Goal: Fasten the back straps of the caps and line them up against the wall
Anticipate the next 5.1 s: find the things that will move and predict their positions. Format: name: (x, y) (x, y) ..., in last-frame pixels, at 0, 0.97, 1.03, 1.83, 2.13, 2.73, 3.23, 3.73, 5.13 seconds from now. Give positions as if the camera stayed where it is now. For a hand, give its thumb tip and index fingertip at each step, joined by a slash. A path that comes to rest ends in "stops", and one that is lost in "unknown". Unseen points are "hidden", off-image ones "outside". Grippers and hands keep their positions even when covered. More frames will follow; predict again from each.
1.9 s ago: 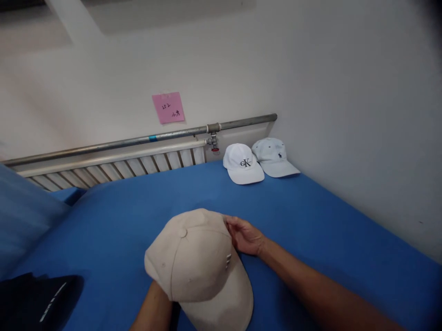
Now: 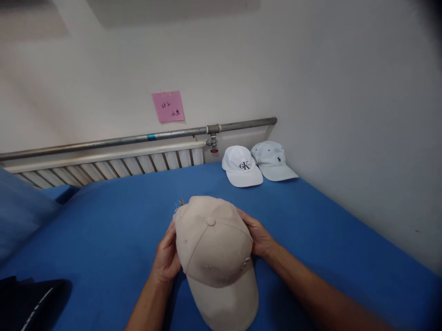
beige baseball cap: (217, 256) (208, 258) (209, 259) (187, 277) (191, 269) (200, 235) (202, 232) (199, 232) (211, 232)
left hand: (178, 225)/(182, 214) (169, 221)/(179, 210) (170, 221)/(179, 211) unknown
right hand: (232, 211)/(223, 207) (230, 214)/(220, 217) (230, 214)/(221, 215) (240, 262)/(236, 264) (231, 235)/(223, 244) (230, 219)/(222, 220) (233, 219)/(223, 213) (193, 234)/(190, 236) (209, 244)/(210, 248)

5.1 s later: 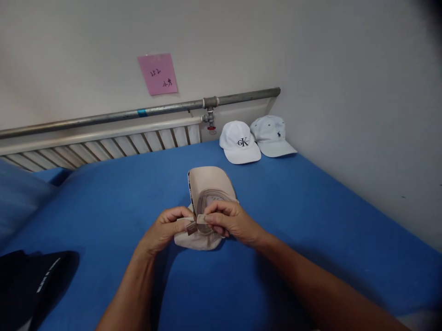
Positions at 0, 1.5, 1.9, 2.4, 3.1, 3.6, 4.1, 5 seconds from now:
left hand: (192, 221)/(192, 225) (198, 223)/(197, 226) (195, 222)/(193, 224) (194, 222)/(194, 222) (197, 223)/(196, 228) (199, 221)/(197, 228) (200, 220)/(197, 226) (203, 223)/(200, 228)
right hand: (205, 217)/(206, 220) (201, 225)/(205, 223) (206, 225)/(206, 217) (210, 222)/(209, 214) (209, 226)/(208, 219) (209, 224)/(208, 222) (209, 228)/(207, 220) (209, 237)/(209, 224)

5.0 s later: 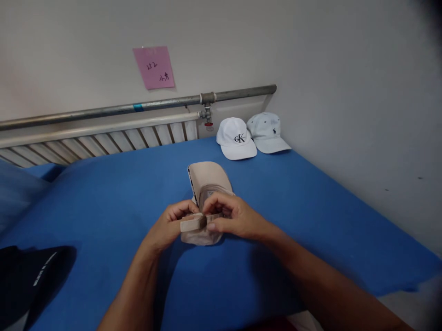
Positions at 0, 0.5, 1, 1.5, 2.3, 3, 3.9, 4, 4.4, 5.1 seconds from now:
beige baseball cap: (207, 202) (207, 203) (204, 203) (203, 202) (203, 203) (196, 205) (195, 205) (195, 205) stops
left hand: (201, 214)/(198, 220) (200, 214)/(200, 216) (197, 220)/(191, 226) (198, 225)/(191, 232) (194, 226)/(194, 218) (193, 226)/(201, 217) (195, 220)/(197, 204) stops
right hand: (207, 228)/(206, 215) (205, 224)/(211, 223) (203, 221)/(212, 221) (202, 225)/(206, 225) (202, 214)/(202, 213) (200, 215)/(194, 212) (198, 224)/(201, 226) (200, 221)/(203, 224) (203, 214)/(205, 219) (199, 220)/(203, 218)

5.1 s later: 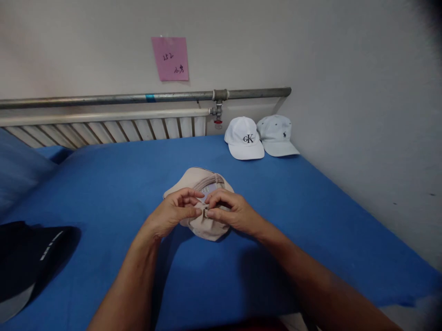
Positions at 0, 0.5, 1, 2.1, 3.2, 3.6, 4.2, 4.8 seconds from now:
left hand: (203, 211)/(203, 196) (205, 209)/(203, 197) (208, 209)/(207, 198) (200, 204)/(199, 202) (204, 207)/(201, 204) (203, 212)/(211, 207) (203, 209)/(200, 203) (210, 215)/(208, 220)
right hand: (206, 213)/(211, 212) (213, 208)/(213, 209) (216, 209)/(215, 212) (209, 214)/(215, 211) (217, 214)/(217, 209) (219, 218)/(217, 213) (223, 216)/(216, 215) (223, 208)/(216, 198)

